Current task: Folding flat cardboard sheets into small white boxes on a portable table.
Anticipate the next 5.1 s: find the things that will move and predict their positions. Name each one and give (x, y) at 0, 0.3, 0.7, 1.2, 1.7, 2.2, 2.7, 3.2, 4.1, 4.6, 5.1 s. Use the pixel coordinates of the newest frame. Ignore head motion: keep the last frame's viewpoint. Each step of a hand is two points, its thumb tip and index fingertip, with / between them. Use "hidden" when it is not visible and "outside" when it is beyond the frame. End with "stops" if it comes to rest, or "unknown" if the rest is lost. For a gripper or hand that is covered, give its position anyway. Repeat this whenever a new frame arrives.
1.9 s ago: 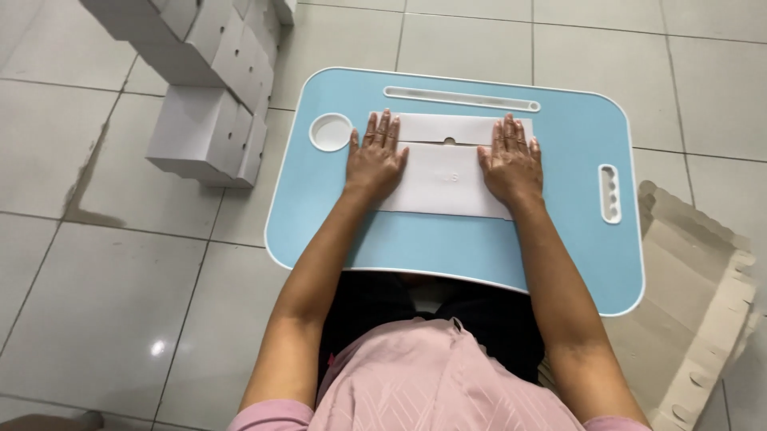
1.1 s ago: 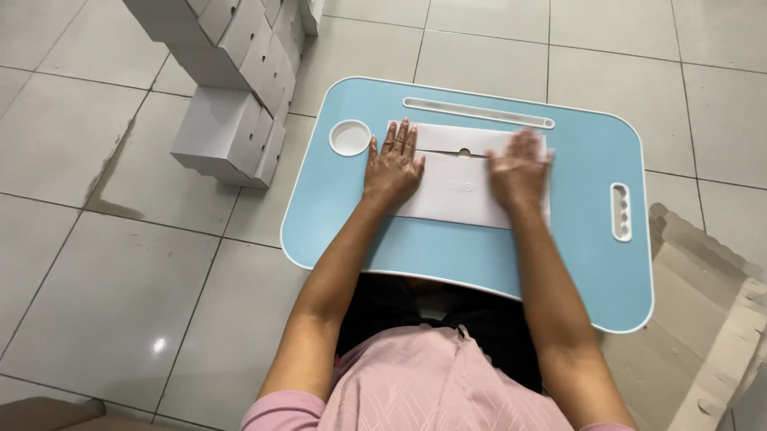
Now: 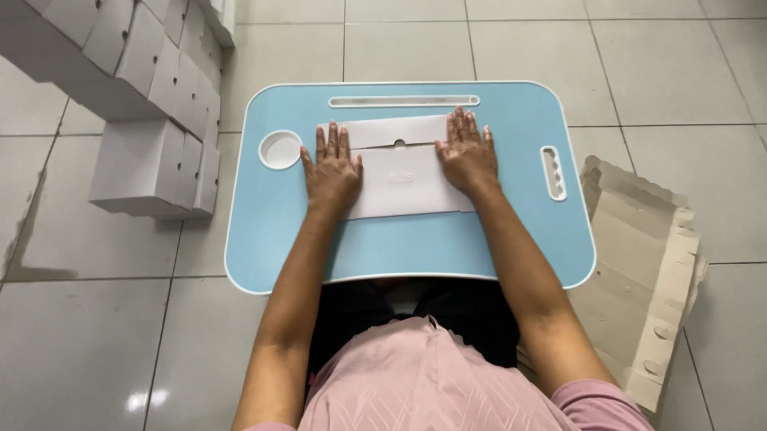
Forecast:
white cardboard box blank with brown inside: (400, 168) (396, 169) (395, 167) (405, 165) (407, 163) (408, 161) (410, 165) (408, 197) (405, 193) (409, 186) (410, 183)
left hand: (360, 161)/(346, 133) (424, 176)/(418, 145) (349, 158)/(338, 130) (353, 156)/(340, 130) (393, 153)/(378, 124) (364, 140)/(350, 115) (381, 154)/(378, 146) (406, 286)/(396, 247) (348, 284)/(334, 239) (343, 273)/(348, 277) (373, 275)/(356, 246)
right hand: (434, 145)/(450, 119) (435, 143)/(450, 118) (413, 145)/(436, 119) (436, 142)/(451, 116) (438, 142)/(451, 118) (430, 138)/(445, 139) (429, 150)/(459, 154) (425, 286)/(430, 254) (475, 268)/(489, 228) (509, 257)/(509, 232) (459, 276)/(467, 260)

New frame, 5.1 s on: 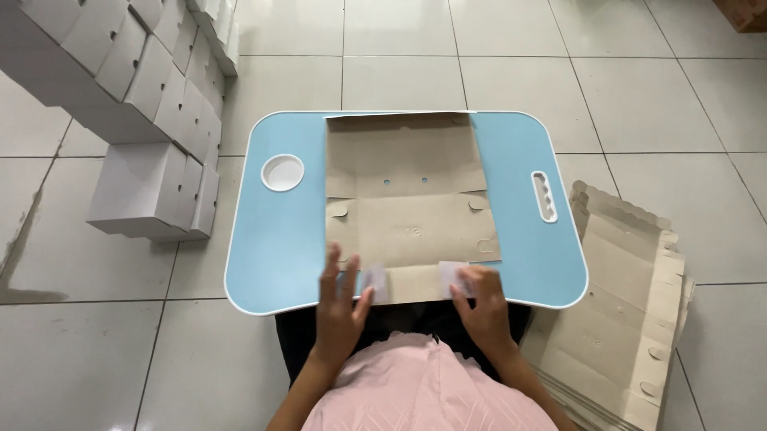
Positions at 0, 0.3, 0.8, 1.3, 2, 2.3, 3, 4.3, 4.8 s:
left hand: (370, 288)/(356, 257) (416, 312)/(420, 271) (422, 293)/(441, 270) (424, 289)/(442, 268) (321, 223)/(326, 196) (373, 207)/(369, 178) (436, 219)/(439, 191) (438, 239)/(441, 210) (313, 158)/(313, 132)
right hand: (453, 290)/(461, 273) (444, 288)/(442, 277) (511, 204)/(510, 183) (478, 183)/(469, 158) (426, 203)/(430, 179) (427, 203)/(431, 179) (476, 156)/(474, 141) (423, 149)/(439, 127) (419, 150)/(441, 128)

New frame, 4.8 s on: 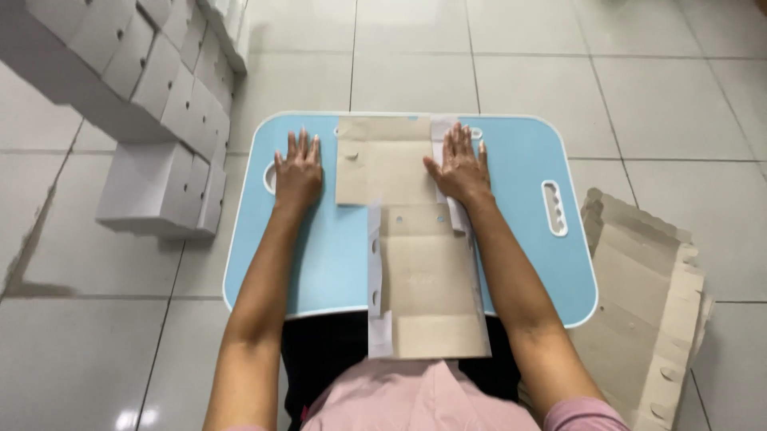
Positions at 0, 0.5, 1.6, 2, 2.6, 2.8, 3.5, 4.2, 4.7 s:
left hand: (315, 164)/(316, 138) (368, 150)/(362, 126) (408, 157)/(396, 131) (349, 152)/(340, 120) (406, 197)/(391, 169) (403, 194)/(387, 167) (389, 160)/(363, 130) (360, 211)/(355, 182) (414, 266)/(394, 231)
right hand: (424, 159)/(449, 135) (424, 161)/(446, 136) (409, 160)/(435, 136) (413, 151)/(434, 129) (442, 133)/(446, 120) (475, 143)/(468, 132) (422, 186)/(443, 157) (421, 184)/(439, 155) (452, 173)/(459, 151)

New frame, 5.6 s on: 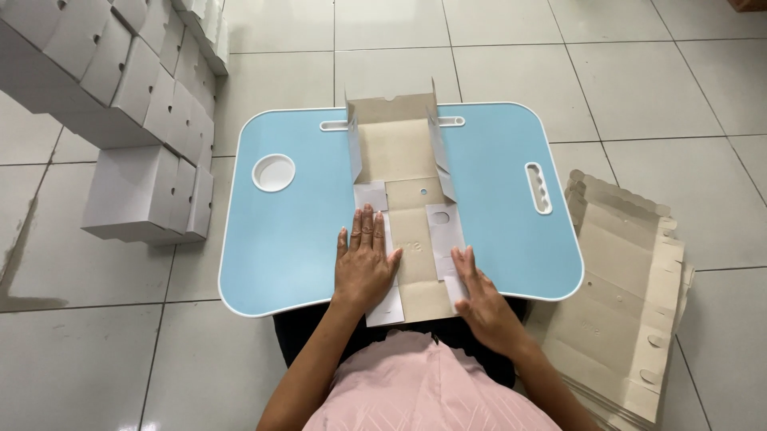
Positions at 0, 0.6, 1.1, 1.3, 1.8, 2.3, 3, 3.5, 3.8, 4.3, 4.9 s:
white cardboard box blank with brown inside: (405, 201) (399, 186) (398, 185) (398, 186) (406, 190) (408, 192) (403, 195) (401, 192) (401, 192) (392, 195) (381, 191)
left hand: (400, 249)/(379, 216) (392, 244)/(374, 211) (387, 312)/(377, 271) (386, 305)/(373, 269) (389, 299)/(372, 268) (386, 293)/(373, 268) (362, 269)/(357, 265) (360, 253)/(355, 244) (349, 247)/(341, 261) (432, 303)/(422, 282) (411, 280)/(413, 256)
right hand: (459, 303)/(467, 247) (425, 302)/(441, 255) (431, 292)/(437, 262) (439, 295)/(442, 272) (438, 301)/(445, 278) (447, 294)/(450, 277) (464, 262)/(467, 251) (461, 248)/(470, 254) (461, 238)/(475, 256) (442, 256)/(449, 270) (433, 273)/(426, 261)

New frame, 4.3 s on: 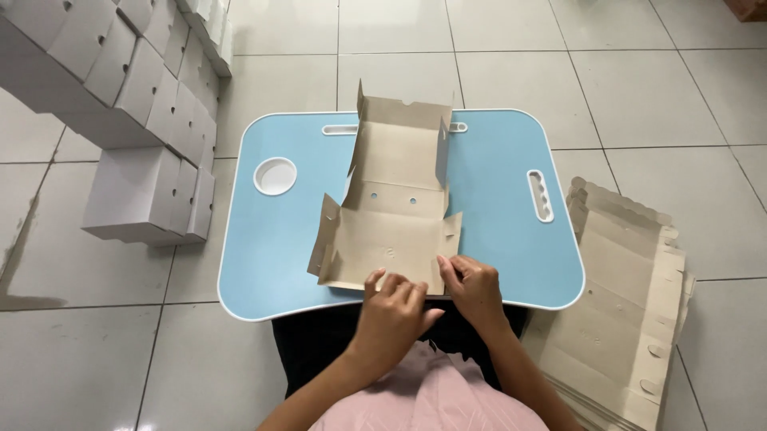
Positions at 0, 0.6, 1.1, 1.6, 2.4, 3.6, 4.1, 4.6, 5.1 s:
white cardboard box blank with brown inside: (393, 200) (382, 196) (381, 197) (382, 201) (428, 195) (429, 200) (408, 193) (403, 189) (385, 160)
left hand: (432, 309)/(422, 288) (411, 286)/(413, 262) (414, 288)/(414, 268) (421, 295)/(429, 259) (403, 281)/(407, 256) (401, 283)/(387, 248) (345, 244)/(345, 216) (464, 175)/(454, 162) (422, 166)/(426, 158)
right hand: (443, 261)/(450, 276) (433, 278)/(427, 267) (428, 277)/(444, 243) (424, 285)/(429, 263) (430, 295)/(445, 268) (421, 296)/(416, 278) (455, 263)/(449, 259) (451, 210)/(466, 225) (440, 170)/(438, 173)

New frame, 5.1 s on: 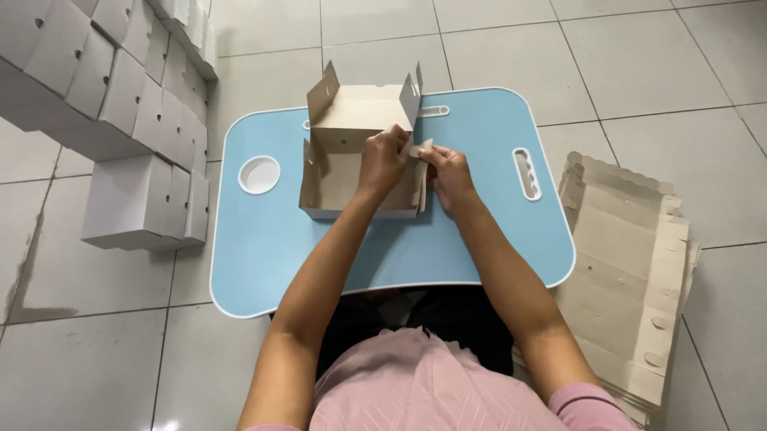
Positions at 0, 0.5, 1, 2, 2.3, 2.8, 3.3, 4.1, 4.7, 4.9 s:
white cardboard box blank with brown inside: (364, 146) (361, 146) (364, 150) (386, 138) (382, 135) (383, 132) (384, 133) (382, 136) (372, 140) (365, 144)
left hand: (402, 149)/(406, 140) (401, 159)/(406, 145) (415, 167)/(417, 137) (332, 163)/(328, 144) (321, 157)/(315, 140) (322, 154)/(315, 137) (323, 154)/(316, 135) (333, 151)/(317, 135) (318, 135)/(309, 112) (316, 136)/(321, 122)
right hand: (423, 152)/(421, 155) (420, 145)/(418, 154) (419, 136)/(420, 151) (343, 158)/(344, 149) (348, 153)/(342, 147) (351, 153)/(346, 146) (350, 156)/(344, 149) (341, 173)/(332, 164) (426, 98)/(417, 84) (414, 106)/(395, 111)

